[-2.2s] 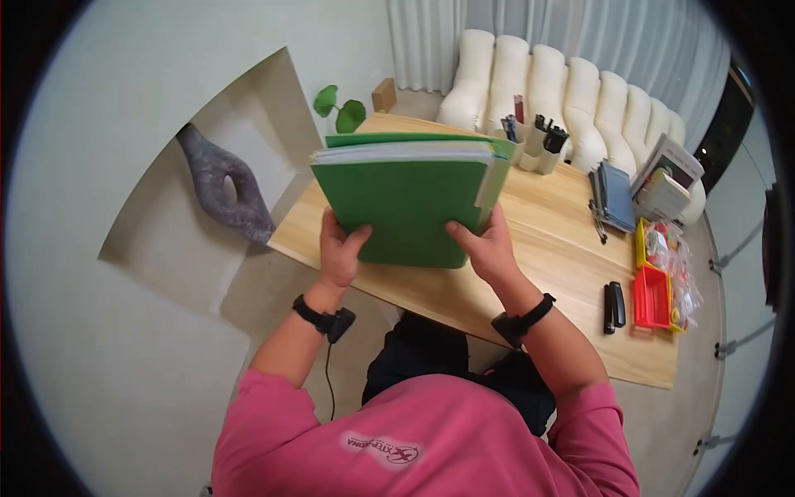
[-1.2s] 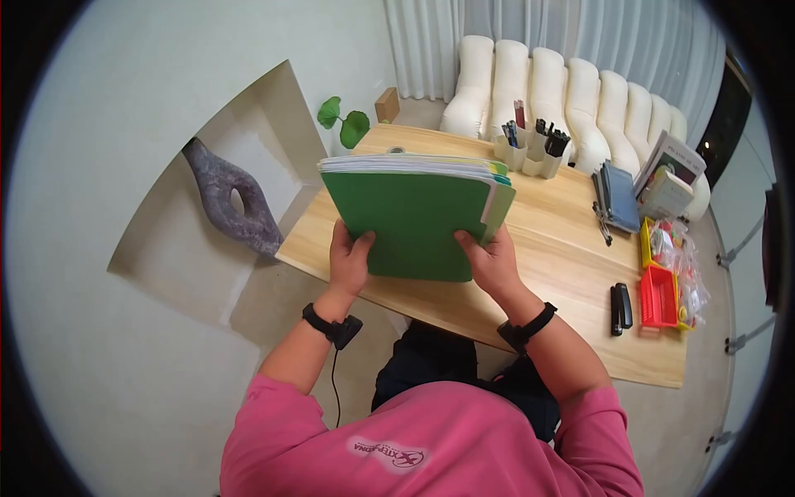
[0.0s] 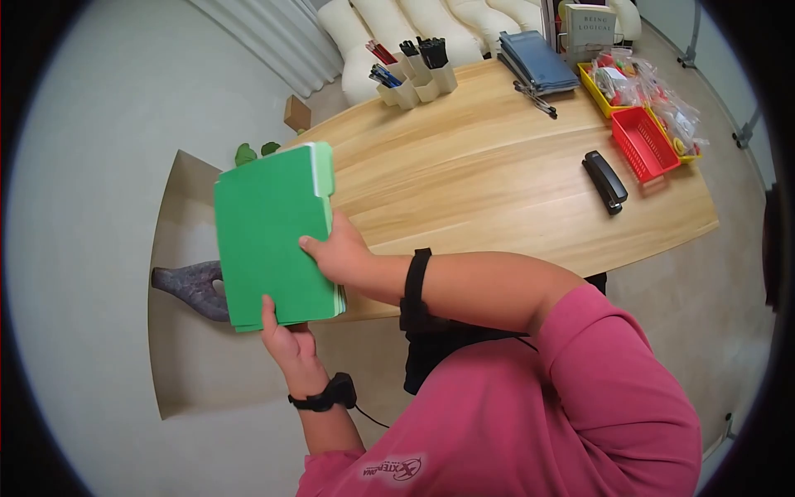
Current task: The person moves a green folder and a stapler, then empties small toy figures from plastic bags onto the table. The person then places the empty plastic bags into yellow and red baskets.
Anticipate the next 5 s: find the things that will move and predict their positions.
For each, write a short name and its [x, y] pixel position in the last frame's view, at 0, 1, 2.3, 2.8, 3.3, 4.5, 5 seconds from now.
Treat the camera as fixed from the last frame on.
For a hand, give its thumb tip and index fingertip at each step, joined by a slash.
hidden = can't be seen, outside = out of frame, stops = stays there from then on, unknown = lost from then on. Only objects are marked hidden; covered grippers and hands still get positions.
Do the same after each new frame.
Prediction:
stack of green folders: [276, 236] [288, 240] [291, 267] [292, 267] [296, 264] [291, 259] [291, 259]
left hand: [265, 297]/[272, 282] [270, 274]/[273, 271] [293, 311]/[290, 322] [234, 288]/[227, 294] [255, 250]/[257, 267] [240, 246]/[228, 248] [451, 215]/[453, 168]
right hand: [304, 238]/[321, 221] [499, 276]/[496, 231] unknown

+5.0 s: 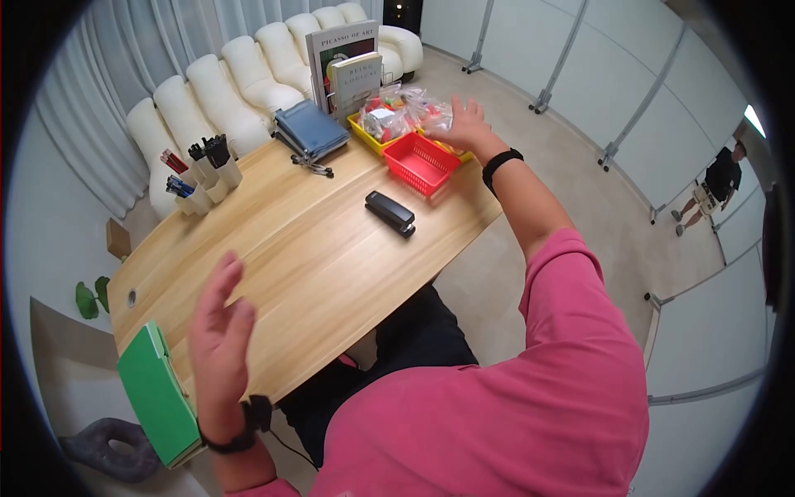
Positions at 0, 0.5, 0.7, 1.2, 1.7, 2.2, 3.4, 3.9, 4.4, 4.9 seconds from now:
black stapler: [390, 214] [390, 214] [390, 214] [390, 214] [344, 233] [178, 245] [167, 245] stops
red plastic basket: [421, 164] [421, 164] [421, 164] [421, 164] [421, 164] [421, 164] [391, 210] [365, 216] [367, 199] [367, 199]
yellow plastic basket: [455, 150] [455, 150] [455, 150] [455, 150] [455, 150] [455, 150] [438, 186] [430, 193] stops
bunch of bagged toy figures: [445, 129] [438, 124] [440, 127] [441, 141] [434, 147] [436, 148] [437, 166] [432, 151] [288, 250] [260, 261]
left hand: [248, 304]/[237, 264] [274, 252]/[266, 229] [273, 252]/[266, 231] [408, 236]/[374, 194] [343, 246]/[329, 223] [181, 253]/[174, 236] [391, 241]/[372, 236] [370, 246]/[354, 241] [304, 278]/[232, 252] [281, 291]/[229, 254]
right hand: [432, 132]/[454, 100] [432, 133]/[442, 115] [433, 128]/[440, 116] [431, 139]/[435, 133] [428, 148]/[434, 140] [431, 149]/[440, 144] [430, 157]/[435, 149] [418, 134]/[426, 122] [262, 237]/[273, 214] [308, 221]/[301, 182]

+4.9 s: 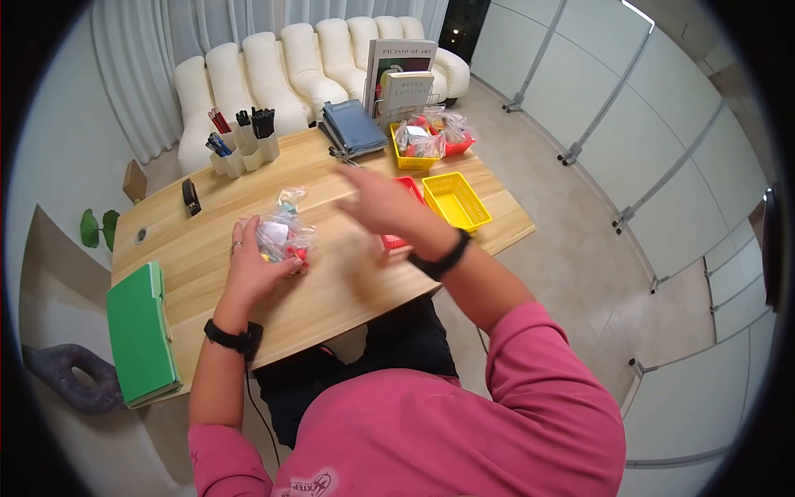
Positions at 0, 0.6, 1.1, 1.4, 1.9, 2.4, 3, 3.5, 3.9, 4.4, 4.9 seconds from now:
red plastic basket: [407, 194] [407, 194] [376, 217] [442, 211] [455, 209] stops
yellow plastic basket: [456, 203] [429, 171] [399, 201] [464, 193] [475, 197] stops
bunch of bagged toy figures: [281, 232] [277, 230] [275, 230] [274, 230] [275, 231] [265, 234] [264, 217] [269, 206] stops
red toy figure: [298, 255] [299, 248] [298, 250] [297, 249] [298, 249] [292, 249] [296, 242] [306, 246] [288, 225] [293, 211] [293, 221]
clear plastic bag: hidden hidden hidden hidden hidden hidden [293, 234] [300, 233] [281, 224] [281, 217] [282, 224]
blue toy figure: hidden hidden hidden hidden [267, 274] [261, 272] [265, 241] hidden hidden hidden hidden
left hand: [294, 264]/[255, 217] [284, 255]/[253, 211] [282, 260]/[250, 214] [281, 259]/[251, 214] [271, 258]/[248, 214] [255, 248]/[229, 218] [254, 253]/[230, 209] [292, 243]/[289, 236] [284, 234]/[272, 231] [264, 217]/[258, 214] [287, 231]/[290, 216]
right hand: [339, 205]/[341, 169] [425, 211]/[436, 217] [389, 243]/[408, 237] [456, 225]/[471, 217] [392, 177]/[404, 164] [323, 223]/[338, 198] [302, 230]/[313, 214] [306, 233]/[299, 222] [297, 232]/[289, 213] [298, 206]/[296, 205] [299, 210]/[295, 212]

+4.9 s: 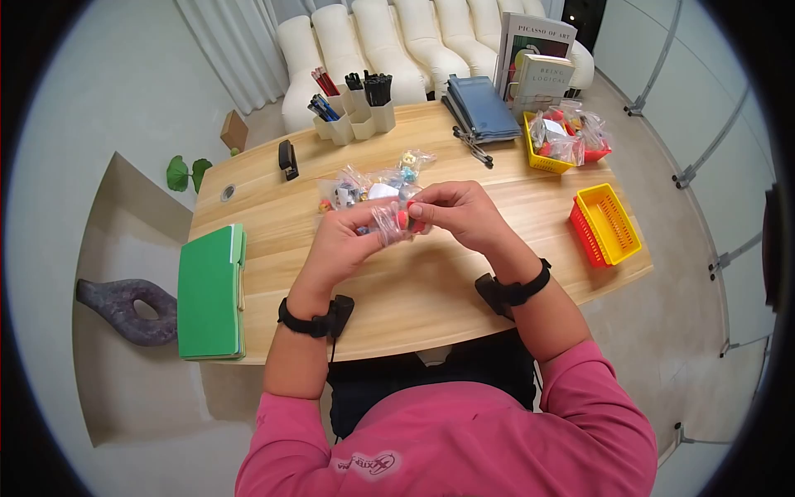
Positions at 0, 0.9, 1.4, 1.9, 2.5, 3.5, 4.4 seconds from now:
yellow plastic basket: [609, 222] [609, 222] [609, 222] [609, 222] [609, 222] [624, 201] [487, 230]
red toy figure: [405, 217] [380, 197] [373, 210] [401, 267] stops
clear plastic bag: [391, 221] [393, 195] [427, 172] [414, 185] [559, 152] [623, 209] [482, 250]
left hand: [397, 230]/[402, 212] [378, 208]/[380, 192] [364, 210]/[369, 203] [395, 264]/[396, 254] [397, 238]/[395, 228] [393, 234]/[391, 228] [476, 241]/[487, 231]
right hand: [415, 209]/[409, 207] [427, 184]/[417, 187] [462, 165]/[456, 169] [449, 179]/[445, 182] [588, 174]/[581, 171] [651, 225]/[652, 232] [479, 277]/[488, 270]

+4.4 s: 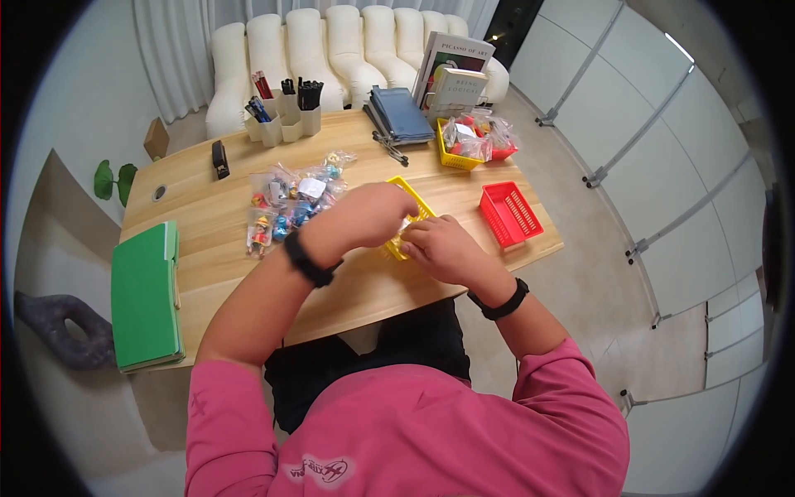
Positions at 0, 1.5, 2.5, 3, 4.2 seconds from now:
yellow plastic basket: [409, 211] [431, 191] stops
clear plastic bag: [405, 227] [429, 199] stops
blue toy figure: [282, 227] [326, 187] [355, 203] [351, 199] [297, 179]
clear plastic bag: hidden [319, 188] [343, 201] [340, 199] [344, 169]
left hand: [400, 219]/[408, 212] [307, 182]/[306, 182] [321, 200]/[324, 209] [321, 203]/[318, 197] [282, 177]/[285, 175]
right hand: [405, 250]/[411, 246] [337, 212]/[331, 181] [357, 175]/[349, 187] [358, 174]/[353, 184] [372, 164]/[370, 170]

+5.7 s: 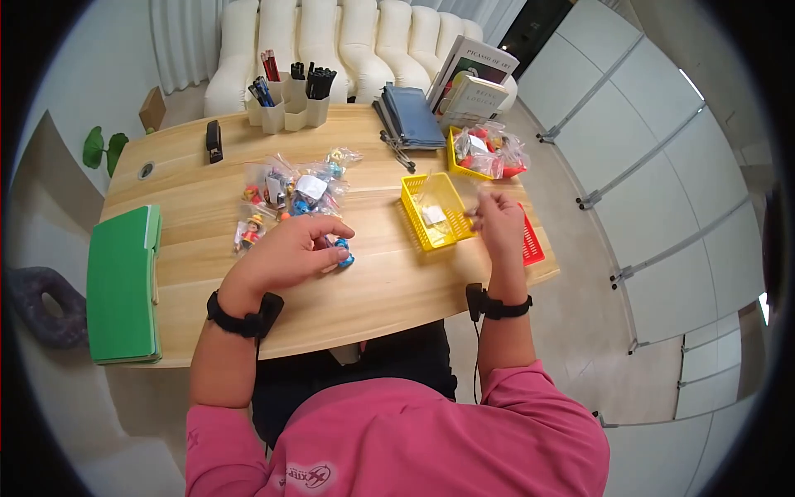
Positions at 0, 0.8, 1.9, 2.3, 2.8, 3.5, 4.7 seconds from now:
clear plastic bag: [442, 199] [431, 216] stops
toy figure with yellow hat: [252, 229] [252, 229] [255, 232] [346, 206] [350, 197] [349, 197] [308, 267]
clear plastic bag: [250, 231] [250, 231] [254, 238] [332, 201] [341, 199] [339, 196] [435, 167]
left hand: [344, 254]/[346, 238] [342, 258]/[346, 241] [256, 230]/[236, 205] [331, 212]/[326, 196] [318, 207]/[311, 205] [320, 206]/[324, 189] [302, 253]/[301, 248]
right hand: [481, 194]/[477, 204] [436, 224]/[443, 215] [357, 196]/[358, 196] [345, 229]/[333, 211] [359, 197]/[349, 200] [359, 192]/[349, 197] [464, 177]/[458, 168]

